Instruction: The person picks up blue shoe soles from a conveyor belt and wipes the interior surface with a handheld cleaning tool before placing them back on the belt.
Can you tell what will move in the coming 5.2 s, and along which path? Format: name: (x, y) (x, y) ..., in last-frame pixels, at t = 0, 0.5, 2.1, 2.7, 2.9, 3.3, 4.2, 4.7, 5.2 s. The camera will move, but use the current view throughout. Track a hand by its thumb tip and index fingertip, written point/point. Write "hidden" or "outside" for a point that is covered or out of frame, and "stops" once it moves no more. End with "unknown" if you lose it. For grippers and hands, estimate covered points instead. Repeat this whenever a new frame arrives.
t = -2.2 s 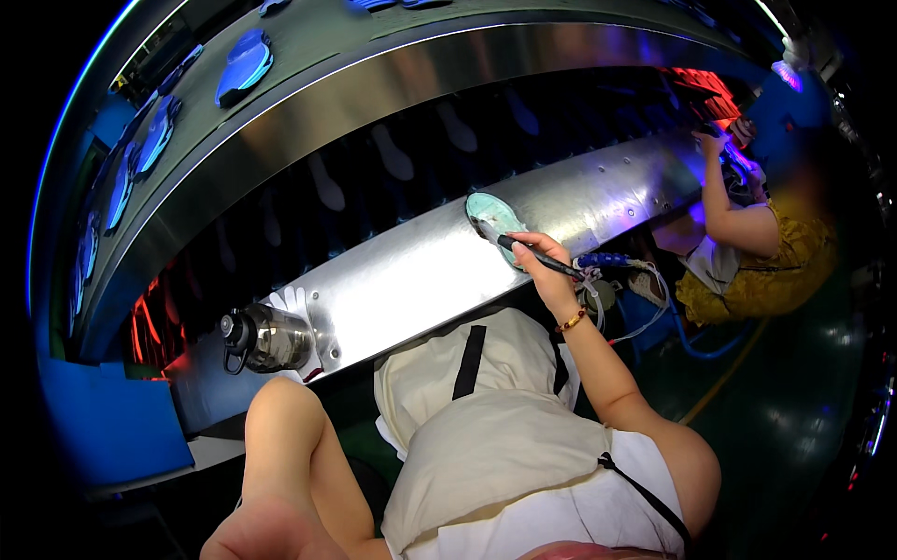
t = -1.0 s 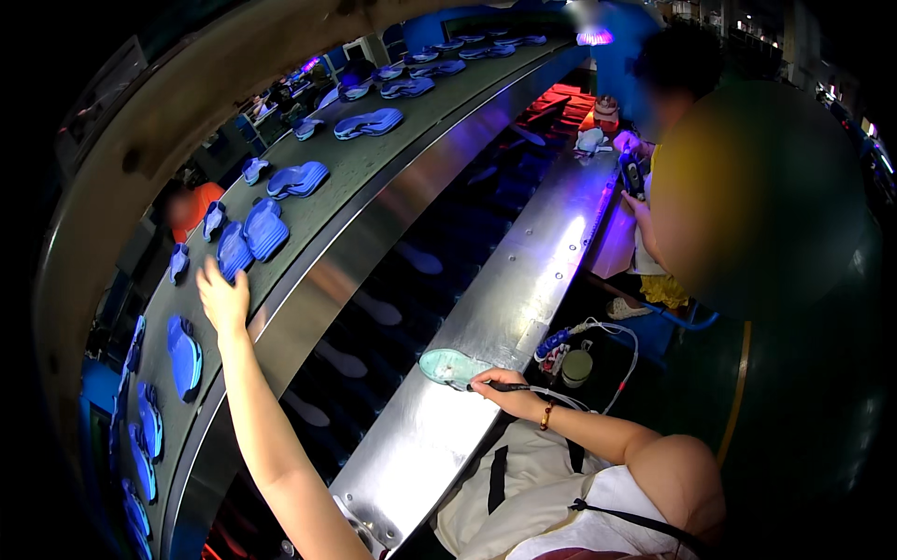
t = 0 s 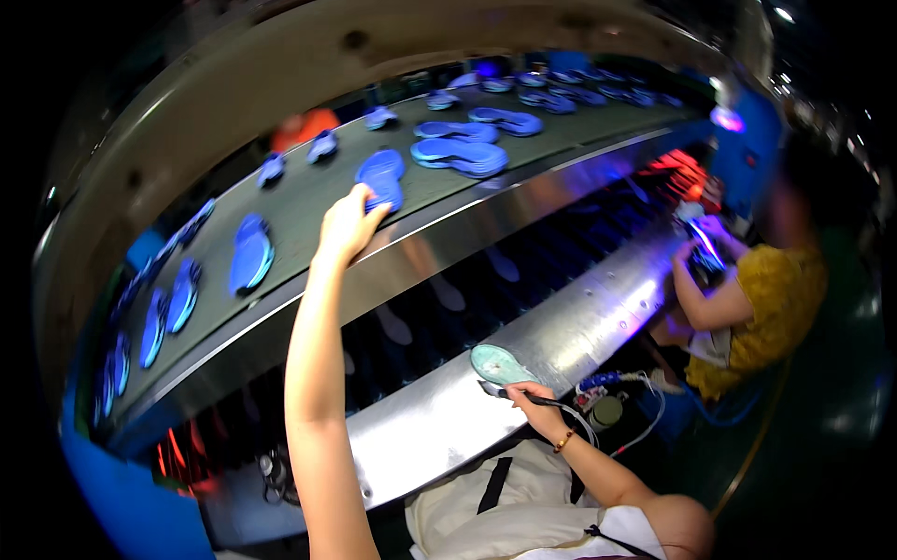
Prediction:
black-handled brush with hose: (521, 396) (538, 390) (492, 450) (481, 438) (484, 435) (497, 453) (488, 444) (516, 441) (503, 437)
blue shoe sole: (380, 182) (356, 288) (420, 444) (433, 443) (407, 433) (387, 430) (446, 411) (452, 445) (427, 441)
left hand: (386, 208)/(367, 202) (362, 353)/(372, 323) (376, 440)/(428, 418) (379, 437)/(434, 411) (357, 439)/(417, 404) (334, 437)/(389, 397) (415, 427)/(444, 413) (424, 439)/(445, 440) (372, 440)/(406, 432)
right hand: (510, 393)/(507, 391) (525, 382)/(519, 383) (475, 466)/(464, 460) (469, 449)/(456, 441) (475, 448)/(462, 440) (493, 466)/(479, 460) (490, 463)/(474, 455) (516, 458)/(498, 456) (502, 450)/(488, 442)

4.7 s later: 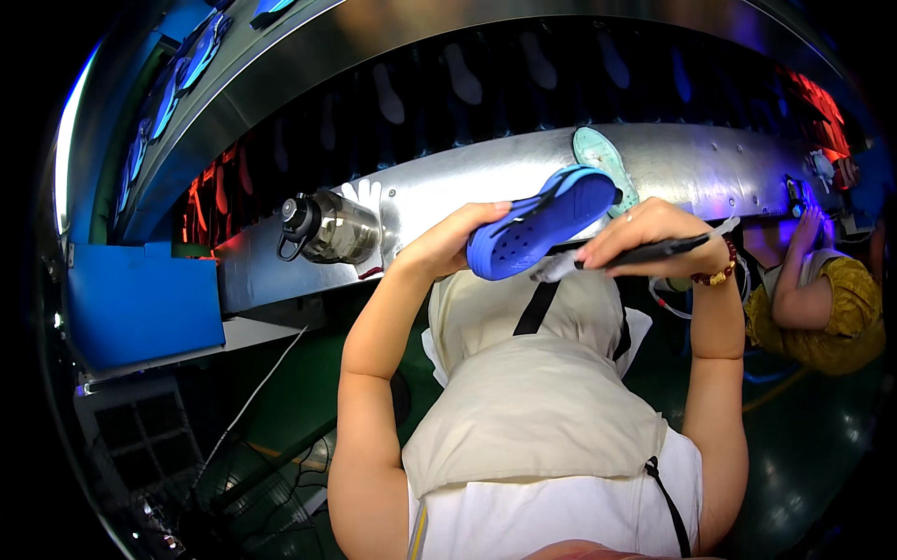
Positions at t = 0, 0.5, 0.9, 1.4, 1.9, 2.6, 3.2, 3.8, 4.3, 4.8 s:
black-handled brush with hose: (624, 256) (606, 242) (584, 215) (576, 235) (594, 254) (587, 233) (589, 243) (613, 229) (611, 181) (652, 213)
blue shoe sole: (542, 224) (517, 206) (509, 210) (502, 205) (474, 181) (507, 135) (556, 177) (538, 230) (534, 196) (522, 86)
left hand: (506, 203)/(525, 216) (438, 186)/(482, 189) (451, 177)/(531, 175) (438, 172)/(519, 158) (405, 152)/(494, 131) (450, 152)/(508, 130) (506, 159)/(546, 168) (522, 200)/(540, 208) (488, 182)/(532, 188) (431, 104)/(481, 65)
right hand: (612, 277)/(596, 264) (597, 258)/(587, 239) (568, 217)/(561, 207) (554, 241)/(548, 226) (586, 271)/(576, 256) (581, 242)/(572, 228) (582, 262)/(568, 243) (600, 250)/(583, 236) (592, 179)/(586, 175) (668, 204)/(650, 203)

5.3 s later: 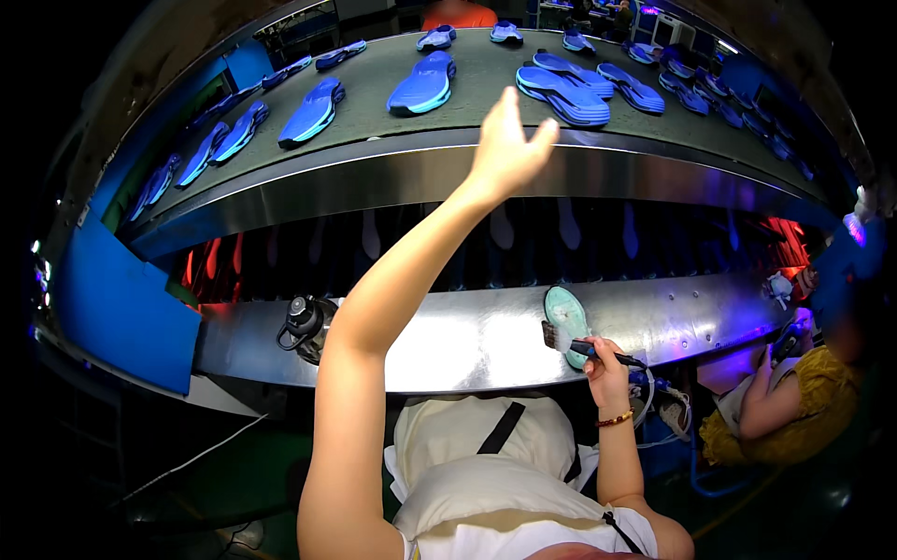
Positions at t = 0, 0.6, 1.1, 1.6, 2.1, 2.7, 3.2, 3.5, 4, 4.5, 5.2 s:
black-handled brush with hose: (591, 349) (588, 352) (597, 345) (570, 344) (546, 314) (560, 335) (570, 357) (569, 361) (562, 385) (563, 367) (564, 386)
blue shoe sole: (563, 95) (562, 96) (524, 181) (512, 350) (513, 353) (514, 358) (506, 335) (492, 315) (475, 302) (480, 296) (538, 304)
left hand: (552, 127)/(506, 90) (583, 123)/(565, 107) (464, 237)/(479, 216) (460, 322)/(531, 336) (471, 327)/(526, 328) (464, 319)/(534, 329) (447, 306)/(519, 311) (425, 298)/(510, 295) (403, 285)/(487, 271) (413, 279)/(492, 271) (493, 311)/(522, 308)
right hand: (600, 341)/(591, 341) (594, 345)/(584, 343) (599, 338)/(594, 331) (573, 343)/(567, 331) (529, 312)/(527, 303) (544, 333)/(542, 326) (557, 362)/(551, 355) (551, 368)/(550, 355) (549, 401)/(543, 384) (549, 375)/(544, 364) (556, 394)/(549, 379)

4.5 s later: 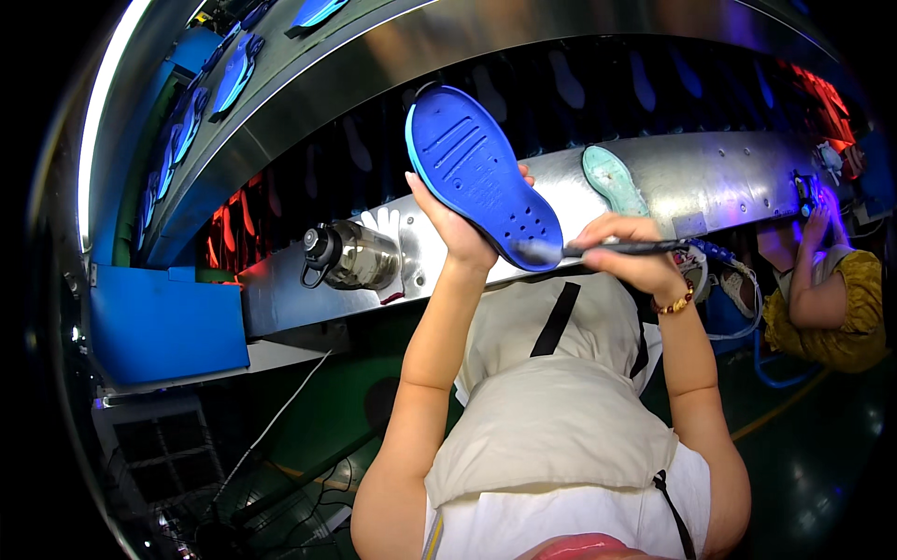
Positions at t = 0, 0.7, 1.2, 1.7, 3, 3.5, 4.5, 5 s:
black-handled brush with hose: (605, 249) (608, 275) (630, 264) (634, 236) (614, 271) (603, 278) (593, 265) (605, 268)
blue shoe sole: (484, 179) (561, 175) (572, 242) (545, 238) (501, 219) (497, 200) (520, 170) (573, 208)
left hand: (403, 179)/(496, 145) (506, 193)/(544, 182) (545, 222)/(566, 234) (487, 210)/(526, 225) (422, 188)/(506, 163) (413, 165)/(504, 148) (480, 185)/(518, 163) (536, 188)/(566, 195)
right hand: (590, 260)/(582, 247) (600, 285)/(588, 268) (622, 290)/(609, 274) (631, 256)/(621, 235) (598, 291)/(588, 268) (596, 287)/(586, 273) (585, 273)/(576, 256) (596, 285)/(583, 272)

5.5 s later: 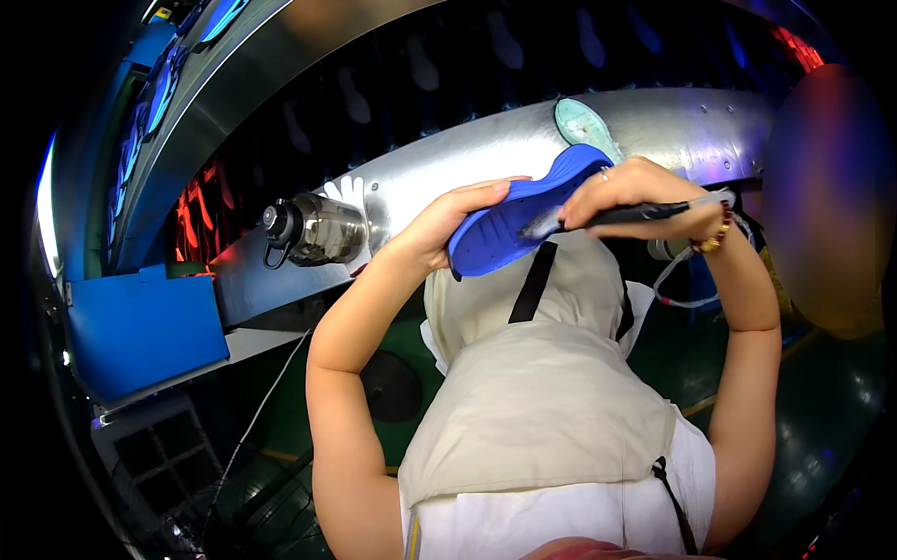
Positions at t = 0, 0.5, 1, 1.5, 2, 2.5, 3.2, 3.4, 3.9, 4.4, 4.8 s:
black-handled brush with hose: (608, 217) (562, 166) (535, 148) (558, 120) (618, 188) (618, 185) (589, 197) (587, 199) (637, 182) (642, 162) (584, 154)
blue shoe sole: (527, 213) (527, 188) (513, 193) (505, 176) (448, 120) outside stops
blue shoe sole: hidden hidden hidden hidden outside outside outside outside outside (505, 185) (536, 191)
left hand: (506, 184)/(529, 183) (509, 166)/(532, 163) (501, 172)/(525, 161) (479, 175)/(501, 163) (378, 165)/(422, 116) outside outside outside outside (489, 179)/(529, 178) (472, 169)/(554, 166)
right hand: (598, 238)/(580, 224) (524, 166)/(530, 181) (511, 139)/(522, 162) (541, 105)/(541, 118) (656, 156)/(632, 174) (647, 165)/(623, 175) (621, 176)/(603, 188) (621, 179)/(602, 192) (651, 171)/(634, 171) (646, 162)/(643, 151) (585, 151)/(576, 141)

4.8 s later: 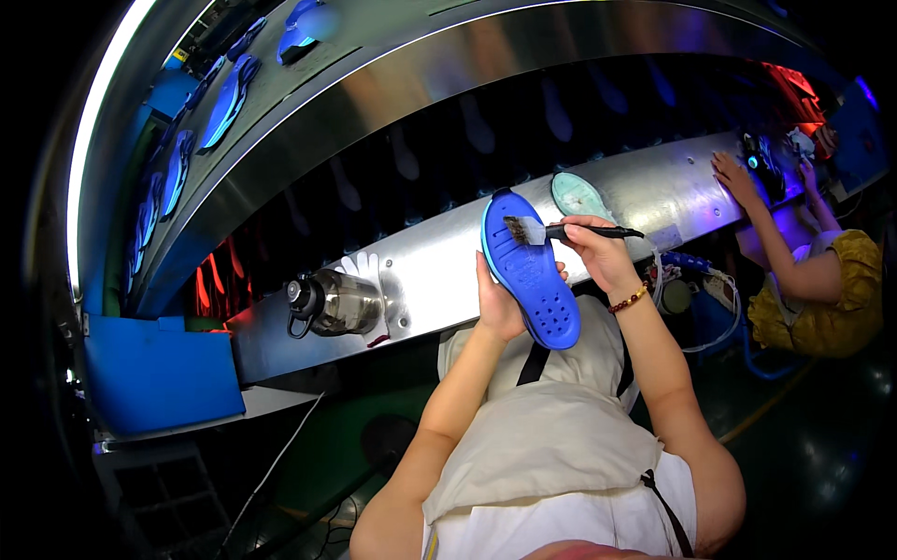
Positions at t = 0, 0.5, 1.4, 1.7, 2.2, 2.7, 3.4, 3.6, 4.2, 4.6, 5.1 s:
black-handled brush with hose: (572, 231) (562, 305) (573, 263) (571, 282) (576, 285) (557, 289) (605, 305) (596, 296) (577, 289) (562, 356) (563, 311)
blue shoe sole: (530, 270) (497, 254) (494, 258) (464, 241) (454, 234) (505, 211) (540, 287) (529, 280) (476, 268) (479, 273) (467, 261)
left hand: (472, 252)/(546, 244) (447, 243)/(510, 234) (424, 250)/(508, 224) (393, 252)/(480, 211) (381, 240)/(465, 201) (451, 242)/(512, 223) (512, 268)/(531, 272) (487, 256)/(513, 260) (415, 235)/(489, 221) (417, 245)/(490, 225) (395, 240)/(473, 207)
right hand: (572, 229)/(564, 219) (552, 314)/(544, 302) (558, 290)/(547, 276) (561, 297)/(550, 282) (569, 302)/(556, 284) (554, 298)/(542, 283) (599, 329)/(583, 321) (589, 315)/(572, 305) (571, 296)/(562, 281) (548, 358)/(543, 354) (554, 326)/(545, 310)

